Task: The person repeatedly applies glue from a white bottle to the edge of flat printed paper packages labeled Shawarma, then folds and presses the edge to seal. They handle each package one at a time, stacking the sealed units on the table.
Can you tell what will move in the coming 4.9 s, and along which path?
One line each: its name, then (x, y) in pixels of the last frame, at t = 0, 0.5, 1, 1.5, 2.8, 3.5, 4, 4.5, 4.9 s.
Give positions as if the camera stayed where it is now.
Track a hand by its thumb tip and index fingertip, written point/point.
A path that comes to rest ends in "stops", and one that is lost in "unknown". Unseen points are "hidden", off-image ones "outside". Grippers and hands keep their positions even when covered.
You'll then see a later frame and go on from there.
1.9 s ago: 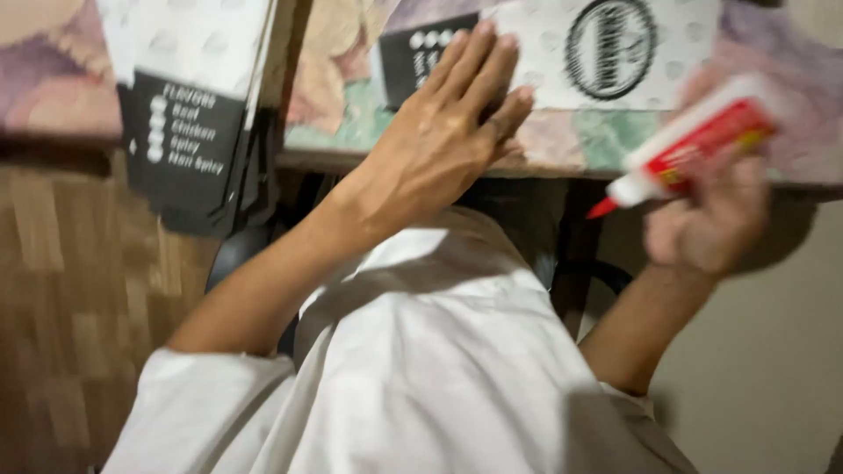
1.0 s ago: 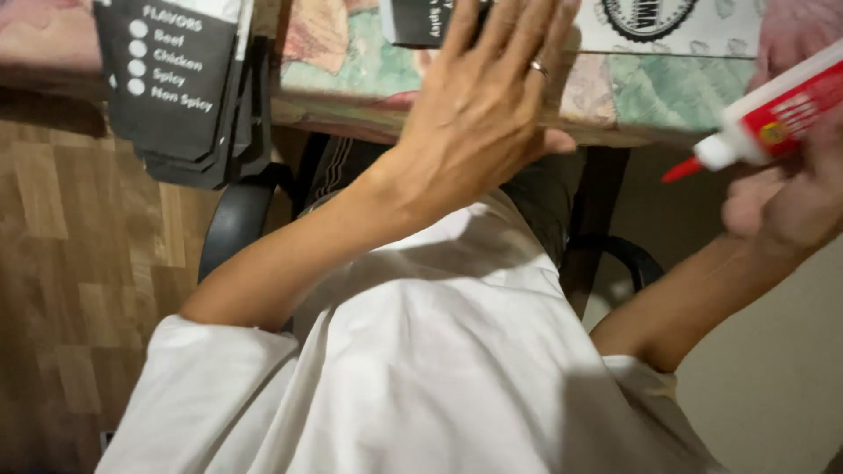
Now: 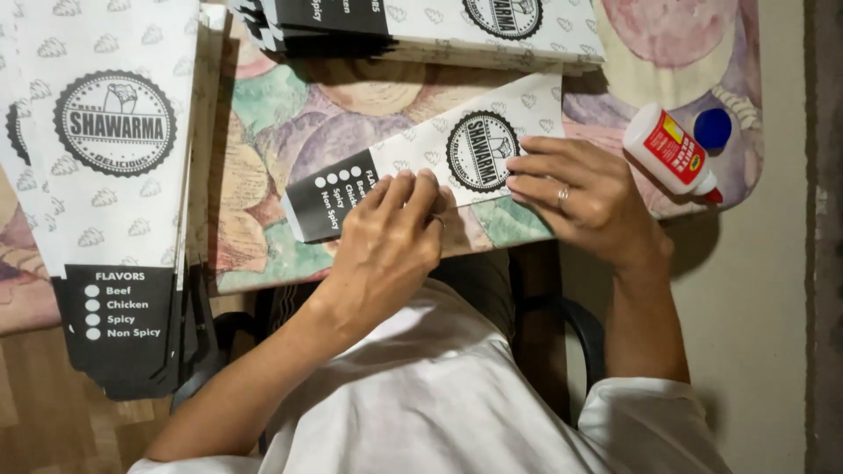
white glue bottle with red label: (670, 153) (670, 153) (670, 153) (670, 153) (670, 153) (670, 175) (641, 224) (643, 220) (477, 236)
printed Shawarma paper package: (435, 165) (437, 163) (439, 178) (94, 159) (98, 189) stops
printed Shawarma paper package: (441, 16) (441, 16) (441, 16) (441, 16) (452, 182) (463, 180) (466, 182) (471, 182) (458, 176)
left hand: (436, 202)/(430, 200) (442, 209)/(440, 205) (443, 213)/(445, 195) outside (423, 227)/(431, 219) (398, 202)/(410, 219) (408, 176)/(401, 193) (404, 172)/(392, 180) (409, 158)/(368, 172)
right hand: (508, 191)/(509, 182) (516, 191)/(515, 188) (502, 179)/(505, 179) (497, 61)/(509, 5) (528, 212)/(529, 214) (645, 203)/(689, 155) (620, 233)/(705, 238) (625, 229)/(709, 235) (447, 249)/(477, 218)

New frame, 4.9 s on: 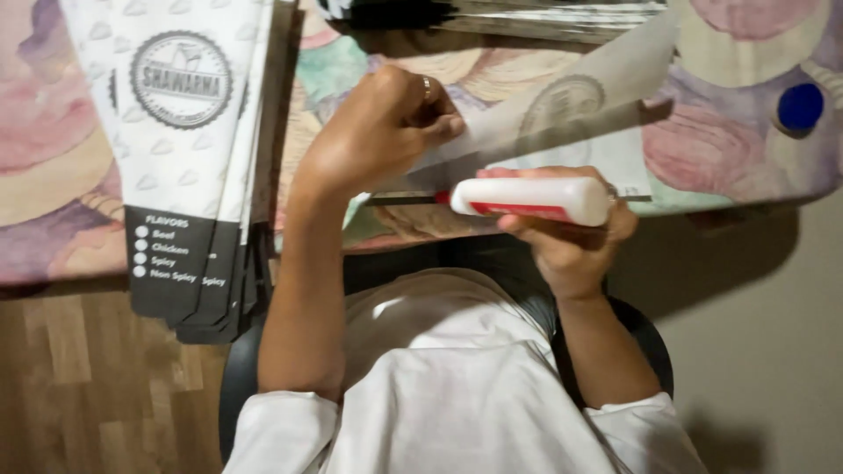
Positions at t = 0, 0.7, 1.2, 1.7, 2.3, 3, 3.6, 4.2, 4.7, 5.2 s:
white glue bottle with red label: (527, 199) (760, 153) (744, 134) stops
printed Shawarma paper package: (507, 145) (499, 153) (501, 149) (506, 151) (504, 150) (506, 147) (498, 154) (501, 160) (504, 249) (211, 154)
left hand: (458, 128)/(417, 139) (475, 192)/(476, 189) (469, 194)/(481, 191) (464, 192)/(488, 181) (467, 192)/(488, 182) (456, 208)/(475, 184) (491, 228)/(500, 169) (525, 253)/(520, 130) (405, 281)/(435, 247) (249, 143)/(152, 103)
right hand: (494, 216)/(526, 187) (764, 139)/(778, 143) (638, 179)/(639, 170) (586, 186)/(584, 188) (591, 190)/(591, 184) (544, 204)/(537, 179) (513, 245)/(536, 184) (629, 107)/(643, 80) outside/(552, 21) (544, 16)/outside

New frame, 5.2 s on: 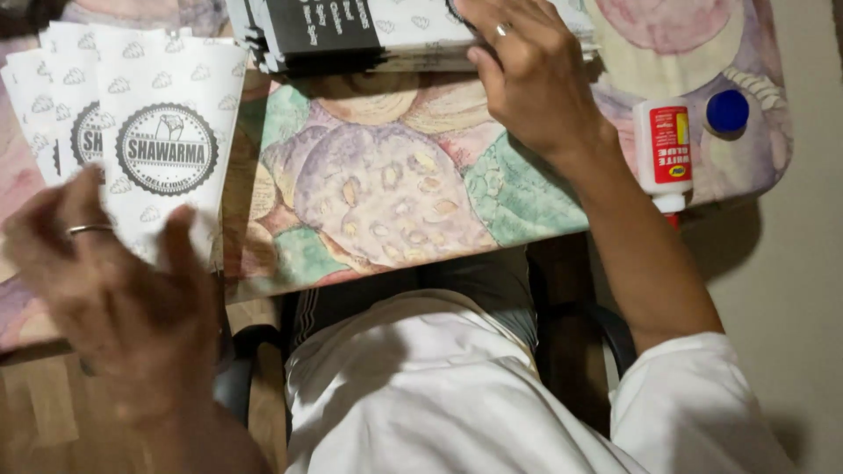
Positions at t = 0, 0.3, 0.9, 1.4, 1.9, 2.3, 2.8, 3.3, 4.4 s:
white glue bottle with red label: (664, 154) (664, 154) (660, 159) (628, 179) (688, 172) (568, 186) (396, 201) (675, 131) (656, 129)
printed Shawarma paper package: (428, 16) (433, 117) (442, 152) (450, 155) (450, 155) (440, 157) stops
left hand: (188, 202)/(91, 172) (368, 203)/(361, 178) (419, 206)/(429, 195) (397, 159)/(395, 165) (397, 141)/(392, 149) (396, 141)/(390, 146) (396, 145)/(374, 155) (410, 204)/(417, 197) (373, 243)/(375, 212)
right hand: (472, 52)/(458, 2) (517, 121)/(479, 118) (646, 179)/(674, 150) (595, 210)/(678, 185) (660, 181)/(725, 169) (551, 203)/(619, 182) (378, 226)/(438, 211) (673, 128)/(694, 122) (511, 186)/(502, 182)

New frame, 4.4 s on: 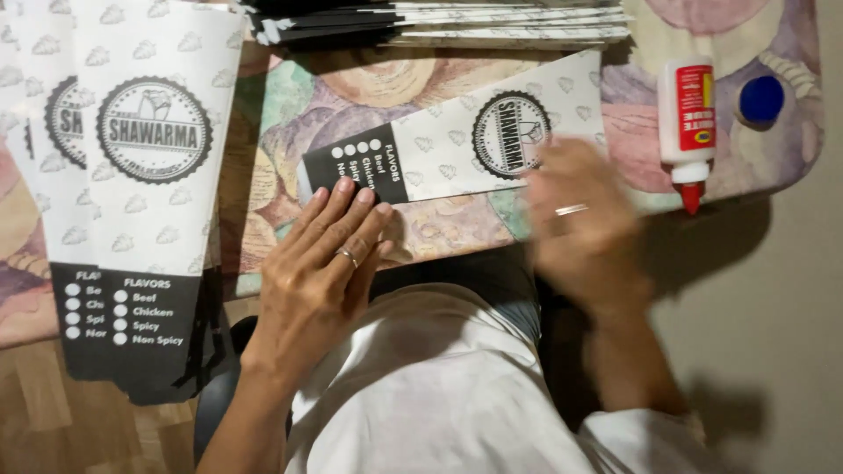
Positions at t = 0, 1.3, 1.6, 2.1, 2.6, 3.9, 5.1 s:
printed Shawarma paper package: (458, 147) (464, 181) (457, 208) (446, 265) (137, 192) stops
printed Shawarma paper package: hidden outside outside (466, 32) (476, 171) (480, 154) (474, 159)
left hand: (384, 242)/(389, 209) (481, 276)/(468, 180) (449, 270)/(426, 232) (407, 270)/(439, 260) (201, 183)/(177, 152) (421, 206)/(434, 198) (459, 168)/(466, 112)
right hand: (536, 183)/(526, 179) (579, 63)/(604, 39) (494, 19)/outside (536, 63)/(513, 39) (523, 204)/(520, 179) (616, 174)/(592, 179) (481, 192)/(480, 110)

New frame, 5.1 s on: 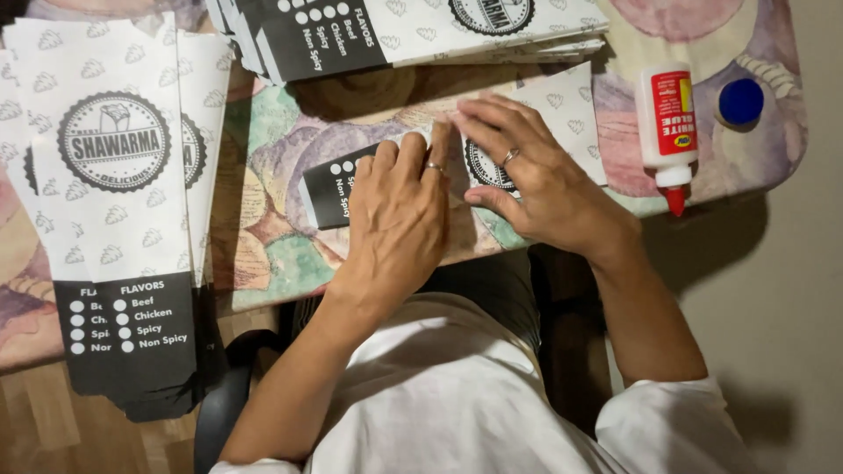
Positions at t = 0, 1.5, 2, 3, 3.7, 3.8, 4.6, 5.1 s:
white glue bottle with red label: (669, 129) (669, 129) (747, 150) (627, 177) (402, 194) (439, 178) (680, 198) (668, 78)
printed Shawarma paper package: (450, 165) (450, 158) (464, 154) (448, 156) (444, 144) (444, 136) (453, 160) (410, 219)
left hand: (438, 174)/(442, 119) (407, 206)/(420, 182) (382, 150)/(381, 156) (382, 136)/(349, 157) (373, 135)/(367, 147) (377, 138)/(357, 155) (436, 267)/(433, 199) (307, 313)/(304, 247)
right hand: (463, 197)/(455, 116) (665, 151)/(727, 105) (693, 170)/(735, 143) (612, 189)/(704, 180) (395, 219)/(451, 159) (442, 196)/(501, 165) (689, 203)/(701, 149) (629, 49)/(632, 39)

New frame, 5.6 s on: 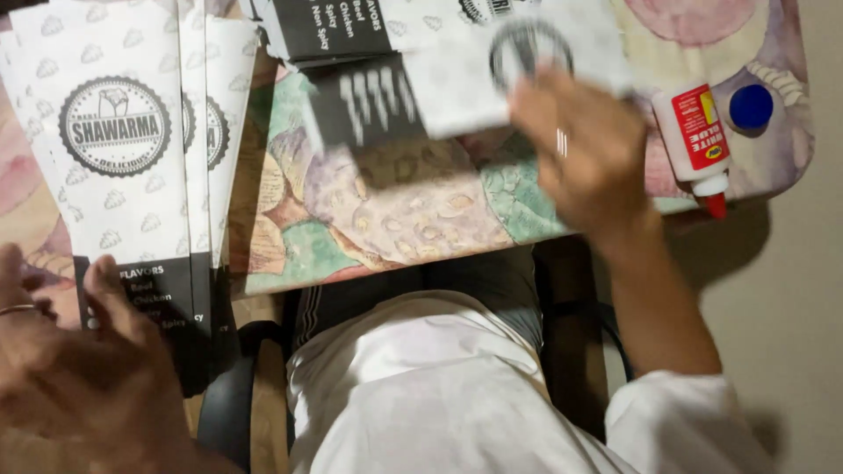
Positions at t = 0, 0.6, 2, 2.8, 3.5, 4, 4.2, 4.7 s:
white glue bottle with red label: (694, 140) (694, 140) (694, 140) (694, 140) (694, 140) (696, 138) (750, 144) (694, 171)
printed Shawarma paper package: (468, 86) (454, 162) (454, 156) stops
left hand: (93, 259)/(7, 259) (407, 223)/(422, 206) (424, 225)/(432, 215) (404, 179)/(384, 137) (398, 195)/(389, 143) (407, 202)/(417, 189) (384, 177)/(401, 171) (387, 150)/(370, 159)
right hand: (555, 96)/(516, 94) (566, 181)/(559, 175) (554, 190)/(539, 196) (497, 201)/(514, 83) (528, 178)/(566, 70) (667, 142)/(711, 120) (737, 137)/(765, 144) (684, 175)/(755, 146)

